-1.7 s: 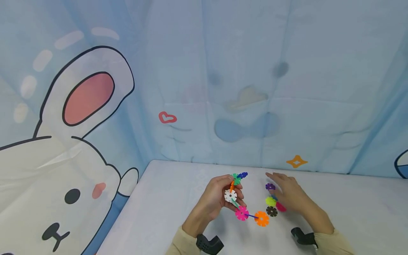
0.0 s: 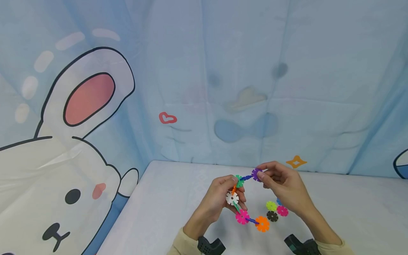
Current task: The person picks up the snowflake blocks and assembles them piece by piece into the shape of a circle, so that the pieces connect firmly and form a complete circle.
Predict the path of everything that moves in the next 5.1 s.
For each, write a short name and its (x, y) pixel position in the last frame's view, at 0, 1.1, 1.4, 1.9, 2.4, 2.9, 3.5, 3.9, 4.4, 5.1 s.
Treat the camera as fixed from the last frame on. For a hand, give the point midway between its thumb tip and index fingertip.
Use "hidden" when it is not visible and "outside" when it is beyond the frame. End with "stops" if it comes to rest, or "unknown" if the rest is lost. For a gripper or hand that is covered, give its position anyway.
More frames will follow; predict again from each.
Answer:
multicolored snowflake block chain: (238, 205) (241, 208) (240, 207) (233, 201) (229, 204) (230, 209) (231, 211) (234, 212) (236, 216) (236, 216)
purple snowflake block: (257, 174) (256, 175) (253, 176) (241, 169) (231, 171) (232, 176) (237, 177) (240, 179) (242, 182) (241, 183)
yellow snowflake block: (272, 206) (272, 206) (272, 206) (272, 206) (270, 207) (266, 203) (252, 178) (250, 180) stops
left hand: (251, 182) (255, 184) (254, 184) (242, 178) (237, 180) (237, 179) (244, 176) (249, 177) (252, 179) (251, 180)
right hand: (267, 171) (267, 174) (265, 174) (278, 182) (279, 203) (278, 200) (264, 179) (262, 182) stops

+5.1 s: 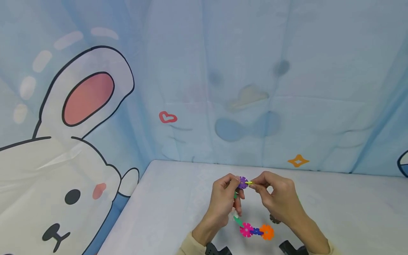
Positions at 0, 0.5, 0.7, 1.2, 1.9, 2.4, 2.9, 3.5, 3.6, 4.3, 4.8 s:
multicolored snowflake block chain: (237, 216) (233, 213) (233, 212) (232, 211) (232, 208) (234, 209) (234, 216) (236, 218) (235, 218) (236, 218) (230, 216)
purple snowflake block: (242, 183) (239, 181) (238, 181) (236, 180) (237, 177) (239, 179) (241, 185) (243, 186) (243, 186) (241, 189) (232, 187)
yellow snowflake block: (249, 183) (248, 181) (247, 180) (246, 178) (246, 176) (249, 178) (251, 185) (252, 187) (252, 188) (249, 189) (239, 185)
light blue snowflake block: (283, 201) (283, 201) (283, 201) (281, 198) (276, 187) (271, 182) (263, 185) (261, 187) (261, 188) (258, 188) (247, 183)
left hand: (252, 180) (249, 180) (247, 179) (245, 178) (246, 176) (249, 177) (252, 183) (253, 184) (254, 184) (251, 187) (243, 183)
right hand: (262, 184) (272, 181) (289, 185) (288, 194) (284, 184) (280, 179) (274, 179) (272, 183) (272, 183) (272, 182) (302, 196)

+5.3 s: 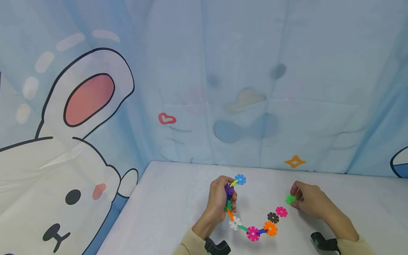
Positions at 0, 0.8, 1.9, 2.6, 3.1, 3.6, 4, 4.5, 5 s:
multicolored snowflake block chain: (232, 217) (237, 218) (239, 220) (239, 221) (239, 222) (239, 222) (241, 223) stops
purple snowflake block: (229, 190) (233, 194) (237, 196) (238, 196) (237, 196) (235, 195) (234, 194) (236, 195) (238, 199)
yellow snowflake block: (234, 183) (239, 185) (242, 186) (243, 188) (246, 189) (247, 190) (250, 193) (245, 192) (239, 192)
light blue snowflake block: (240, 179) (243, 180) (246, 182) (248, 182) (250, 185) (251, 186) (254, 188) (255, 189) (244, 187)
light green snowflake block: (291, 199) (259, 181) (257, 184) (258, 185) (261, 187) (263, 189) (265, 190) (263, 192) (255, 187)
left hand: (242, 180) (250, 179) (253, 180) (254, 181) (257, 183) (258, 185) (261, 188) (261, 188) (251, 186)
right hand: (299, 197) (272, 181) (269, 182) (270, 181) (272, 183) (273, 184) (273, 183) (271, 185) (274, 184)

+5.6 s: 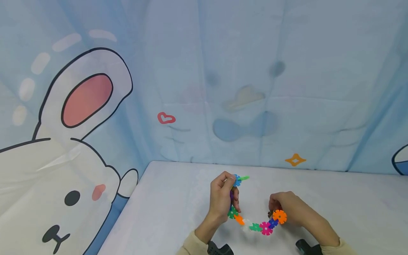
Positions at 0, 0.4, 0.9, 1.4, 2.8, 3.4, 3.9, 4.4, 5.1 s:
multicolored snowflake block chain: (240, 220) (240, 220) (241, 223) (241, 225) (242, 225) (244, 223) (241, 223) (243, 222) (246, 225)
purple snowflake block: (232, 195) (232, 196) (235, 199) (237, 200) hidden hidden hidden (231, 206) (232, 211)
light blue snowflake block: (237, 181) (237, 181) (241, 183) (243, 185) (246, 186) (246, 188) (240, 188) (231, 187) (233, 192)
light green snowflake block: (244, 178) (245, 179) (249, 181) (252, 183) (254, 186) (254, 187) (247, 186) (236, 181) (238, 186)
brown snowflake block: (271, 214) (266, 193) (264, 180) (262, 181) (262, 183) (261, 185) (255, 184) (242, 176) (243, 180)
pink snowflake block: (283, 211) (283, 211) (283, 211) (283, 211) (283, 211) (283, 211) (283, 211) (281, 197) (279, 183)
left hand: (246, 179) (247, 180) (250, 182) (253, 184) (255, 186) (254, 188) (248, 184) (242, 179) (247, 178)
right hand: (282, 209) (278, 191) (277, 176) (276, 177) (275, 179) (275, 182) (274, 180) (287, 206) (289, 184)

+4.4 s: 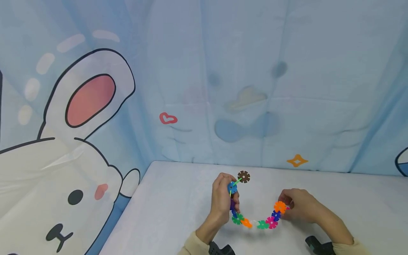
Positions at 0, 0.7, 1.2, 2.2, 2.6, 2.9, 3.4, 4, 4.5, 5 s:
multicolored snowflake block chain: (244, 222) (248, 225) (249, 227) (248, 227) (247, 224) (246, 216) (249, 211) (254, 201) stops
purple snowflake block: (233, 206) (234, 211) (236, 213) hidden hidden (229, 207) (230, 206) (233, 208) stops
light blue snowflake block: (233, 187) (234, 192) (239, 195) (241, 198) (234, 192) (229, 188) (227, 187) (234, 195) (223, 197) (224, 194)
light green snowflake block: (238, 181) (239, 186) (245, 187) (247, 189) (239, 183) (232, 179) (228, 178) (238, 186) (240, 192) (239, 189)
brown snowflake block: (244, 176) (245, 180) (249, 182) (250, 184) (249, 184) (236, 174) (233, 172) (242, 180) stops
pink snowflake block: (283, 198) (280, 184) (260, 182) (258, 187) (256, 185) (245, 173) (242, 171) (253, 180) stops
left hand: (244, 179) (249, 178) (256, 180) (259, 181) (258, 181) (245, 173) (241, 172) (249, 179) stops
right hand: (288, 206) (291, 184) (276, 184) (271, 185) (269, 184) (282, 173) (282, 180) (278, 182) stops

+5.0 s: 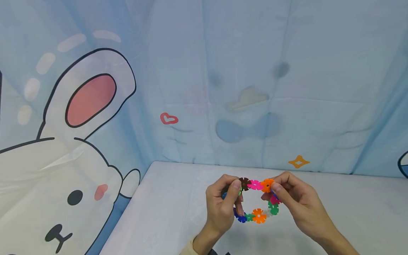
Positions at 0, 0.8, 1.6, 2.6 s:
multicolored snowflake block chain: (254, 202) (254, 202) (255, 201) (252, 193)
purple snowflake block: (235, 212) hidden (236, 212) (236, 181)
light blue snowflake block: (224, 196) (226, 195) (235, 196) (248, 174)
light green snowflake block: (240, 191) hidden (239, 189) (255, 176)
brown snowflake block: (245, 184) (245, 184) (244, 182) (262, 180)
pink snowflake block: (255, 185) (255, 184) (253, 183) (265, 186)
right hand: (281, 186) (280, 185) (278, 184) (278, 194)

